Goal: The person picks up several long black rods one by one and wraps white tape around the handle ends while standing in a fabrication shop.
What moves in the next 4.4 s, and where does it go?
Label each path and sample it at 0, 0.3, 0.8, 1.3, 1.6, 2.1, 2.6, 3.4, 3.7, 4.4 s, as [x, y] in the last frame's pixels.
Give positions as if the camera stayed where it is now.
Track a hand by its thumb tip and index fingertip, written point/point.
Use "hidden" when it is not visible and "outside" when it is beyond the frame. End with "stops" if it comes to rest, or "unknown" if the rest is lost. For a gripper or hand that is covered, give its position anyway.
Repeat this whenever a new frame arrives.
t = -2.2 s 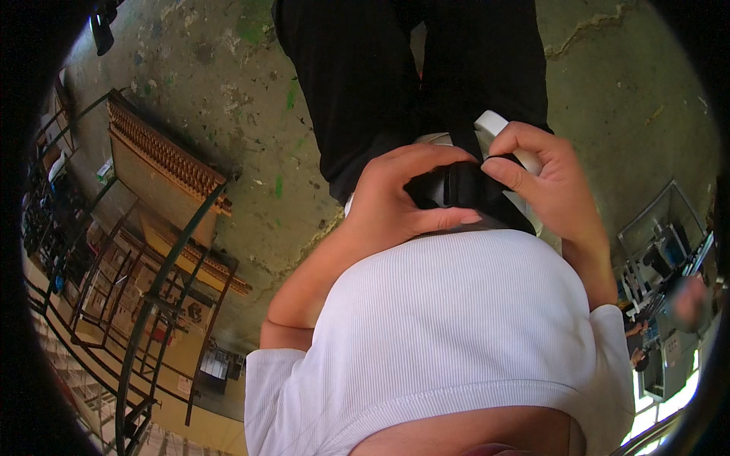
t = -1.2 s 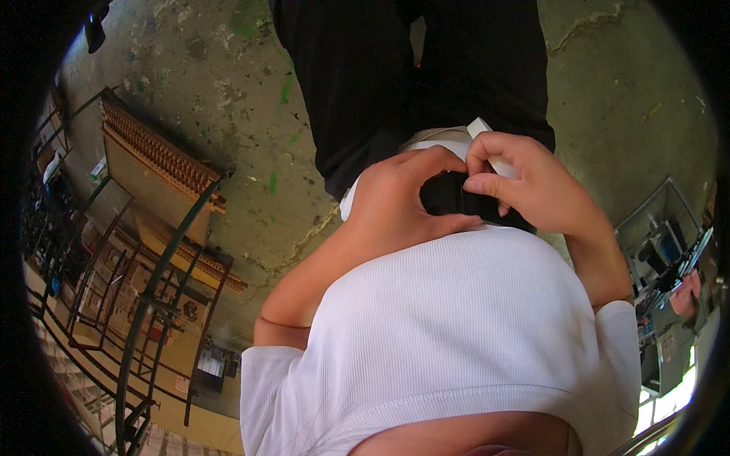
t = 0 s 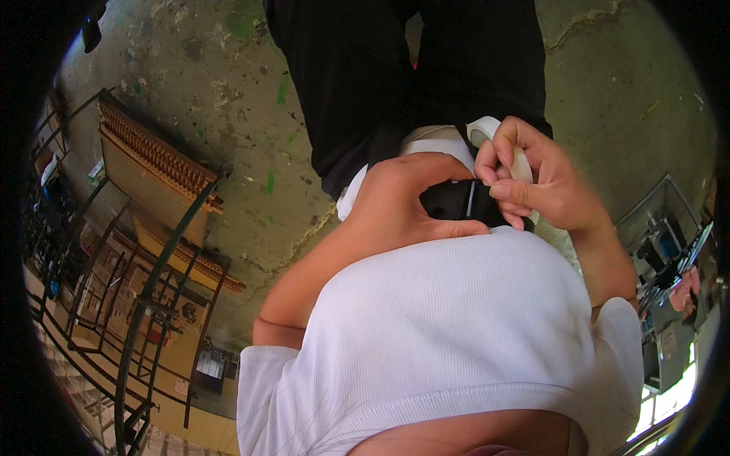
white tape roll: [503, 156] [502, 145] [510, 148] [511, 153] [501, 151] [498, 162] [513, 148] [521, 144] [520, 152] [541, 150]
left hand: [481, 235]/[468, 179] [475, 221]/[452, 172] [480, 237]/[445, 196] [474, 220]/[440, 189] [485, 226]/[448, 191] [485, 244]/[445, 203] [499, 224]/[468, 182] [503, 233]/[473, 170] [501, 242]/[459, 187] [478, 208]/[466, 163]
right hand: [499, 188]/[502, 165] [478, 182]/[484, 163] [491, 199]/[512, 170] [490, 196]/[495, 171] [486, 199]/[496, 176] [498, 212]/[519, 185] [496, 188]/[521, 160] [493, 181]/[517, 164] [510, 195]/[528, 169] [521, 184]/[509, 136]

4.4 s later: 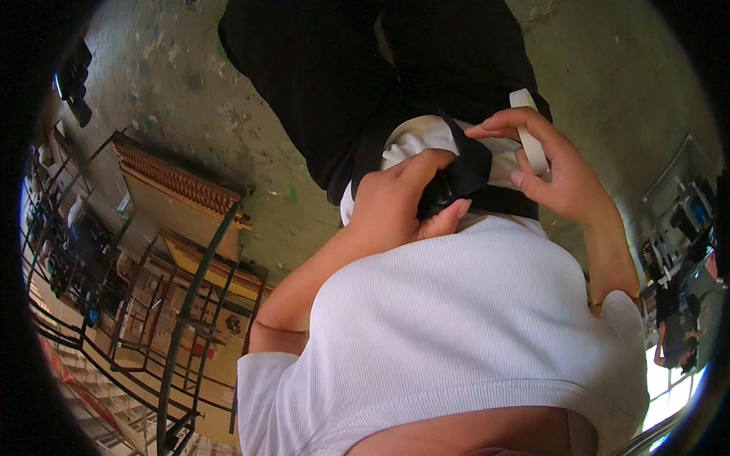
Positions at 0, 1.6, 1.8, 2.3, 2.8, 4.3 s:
white tape roll: [530, 133] [478, 159] [473, 149] [454, 154] [449, 162] hidden
left hand: [466, 208]/[450, 161] [462, 220]/[450, 185] [338, 140]/[364, 131] [354, 151]/[371, 128] [343, 181]/[372, 121] [405, 247]/[404, 236]
right hand: [516, 174]/[490, 126] [459, 209]/[457, 185] [455, 189]/[469, 181] [446, 182]/[462, 181] [432, 184]/[452, 183] [544, 192]/[538, 186]

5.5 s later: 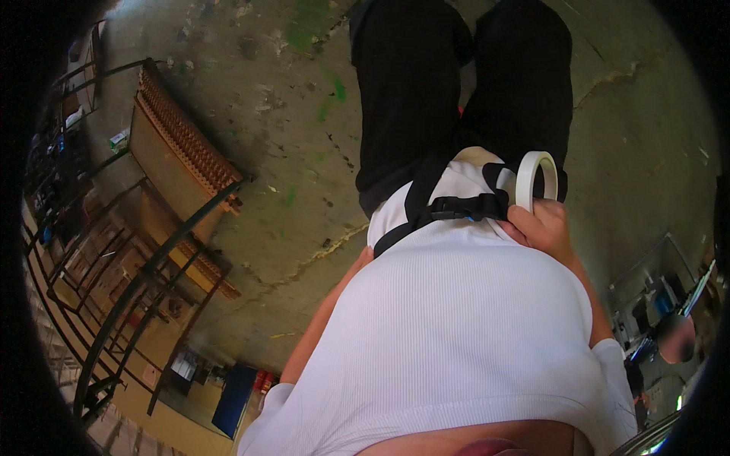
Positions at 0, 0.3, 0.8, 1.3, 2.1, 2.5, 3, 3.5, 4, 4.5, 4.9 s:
white tape roll: [537, 185] [510, 171] [511, 177] [531, 79] [524, 63] [530, 45] [508, 39] outside [657, 53] hidden hidden
left hand: [367, 253]/[376, 252] [340, 220]/[353, 220] [297, 196]/[293, 199] unknown
right hand: [502, 225]/[517, 220] [482, 213]/[501, 216] [485, 231]/[505, 222] [518, 132]/[519, 84] [516, 77]/[511, 38] [521, 54]/[519, 23] [512, 48]/[500, 13] unknown

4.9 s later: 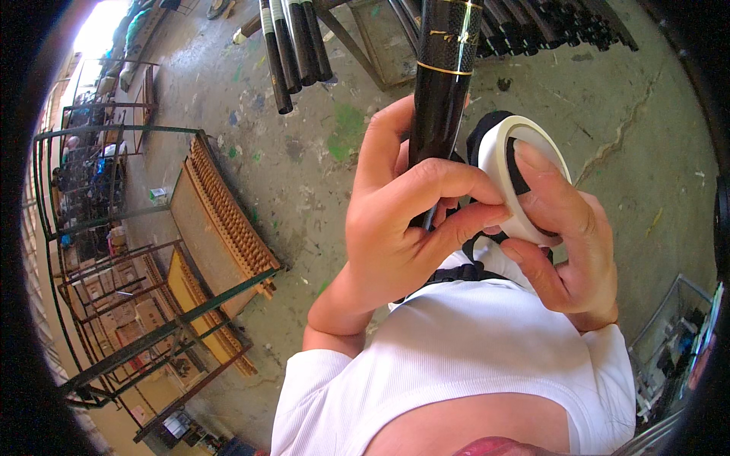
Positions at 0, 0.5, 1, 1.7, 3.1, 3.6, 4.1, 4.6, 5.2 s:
white tape roll: [525, 180] [519, 178] [516, 175] [504, 191] [527, 152] [532, 159] stops
long black rod with gold markings: [446, 54] [457, 61] [429, 74] [446, 78] [464, 87] [473, 92] [480, 92] [483, 92] [445, 104]
left hand: [501, 216]/[482, 189] [490, 195]/[484, 185] [488, 205]/[463, 159] [470, 188]/[455, 151] [473, 197]/[442, 132] [476, 202]/[446, 137] [478, 203]/[454, 133] [477, 202]/[450, 132] [470, 224]/[420, 158]
right hand: [505, 247]/[509, 141] [501, 237]/[494, 139] [523, 189]/[520, 180] [505, 196]/[505, 196] [486, 135]/[494, 154] [490, 144]/[502, 160] [497, 144]/[502, 158] [500, 143]/[507, 161] [520, 158]/[525, 157]

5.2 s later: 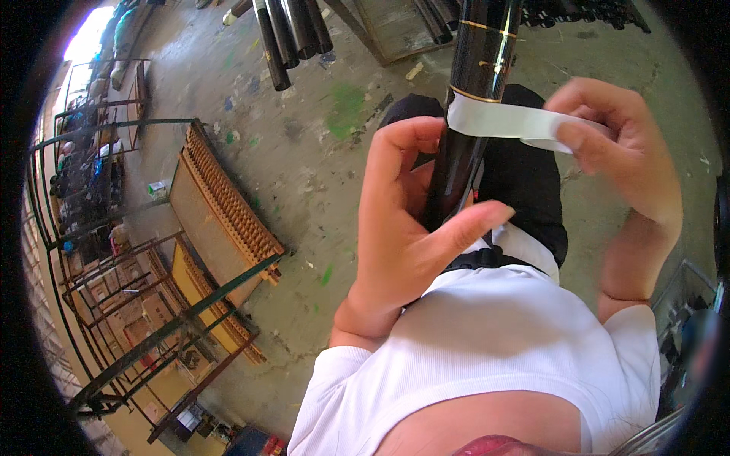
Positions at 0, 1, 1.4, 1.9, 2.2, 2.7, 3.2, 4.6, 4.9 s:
white tape roll: [567, 137] [586, 165] [577, 159] [568, 156] [553, 146] [541, 156] [526, 148] [507, 126] [500, 135]
long black rod with gold markings: [481, 63] [458, 68] [457, 72] [439, 76] [446, 77] [439, 80] [458, 76] [507, 69] [527, 68]
left hand: [503, 208]/[443, 130] [463, 174]/[448, 130] [448, 183]/[451, 150] [448, 203]/[438, 153] [441, 202]/[453, 157] [453, 214]/[427, 149] [455, 206]/[431, 153] [508, 192]/[479, 157] [497, 191]/[500, 177]
right hand: [555, 134]/[556, 133] [590, 161]/[603, 178] [569, 142]/[583, 165] [554, 148]/[579, 165] [534, 137]/[558, 153] [505, 148]/[542, 162] [494, 131]/[514, 141] [513, 131]/[496, 101] [522, 141]/[503, 115]

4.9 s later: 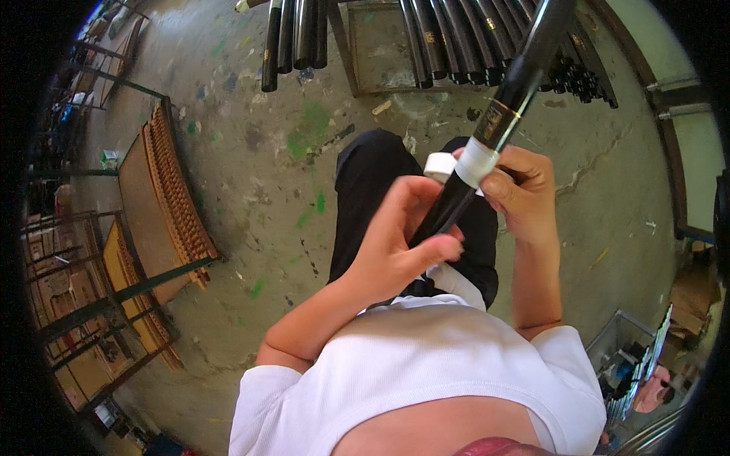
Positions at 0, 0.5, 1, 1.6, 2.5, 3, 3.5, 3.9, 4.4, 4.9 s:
white tape roll: [459, 173] [454, 181] [465, 179] [468, 186] [479, 180] [463, 182] [468, 170] [474, 161] [485, 175] [466, 177]
long black rod with gold markings: [495, 123] [511, 132] [496, 113] [504, 109] [520, 115] [528, 111] [516, 104] [511, 125] [520, 112] [522, 112]
left hand: [448, 219]/[451, 209] [445, 230]/[467, 229] [448, 235]/[450, 204] [459, 242]/[450, 218] [467, 244]/[442, 206] [445, 221]/[466, 217] [445, 233]/[441, 201] [456, 223]/[452, 187] [462, 246]/[439, 179] [422, 223]/[458, 221]
right hand: [477, 181]/[465, 157] [479, 194]/[468, 171] [476, 196]/[467, 168] [476, 204]/[469, 176] [483, 203]/[467, 171] [485, 198]/[463, 167] [481, 184]/[460, 154] [489, 172]/[477, 147] [481, 188]/[471, 157] [466, 211]/[453, 169]

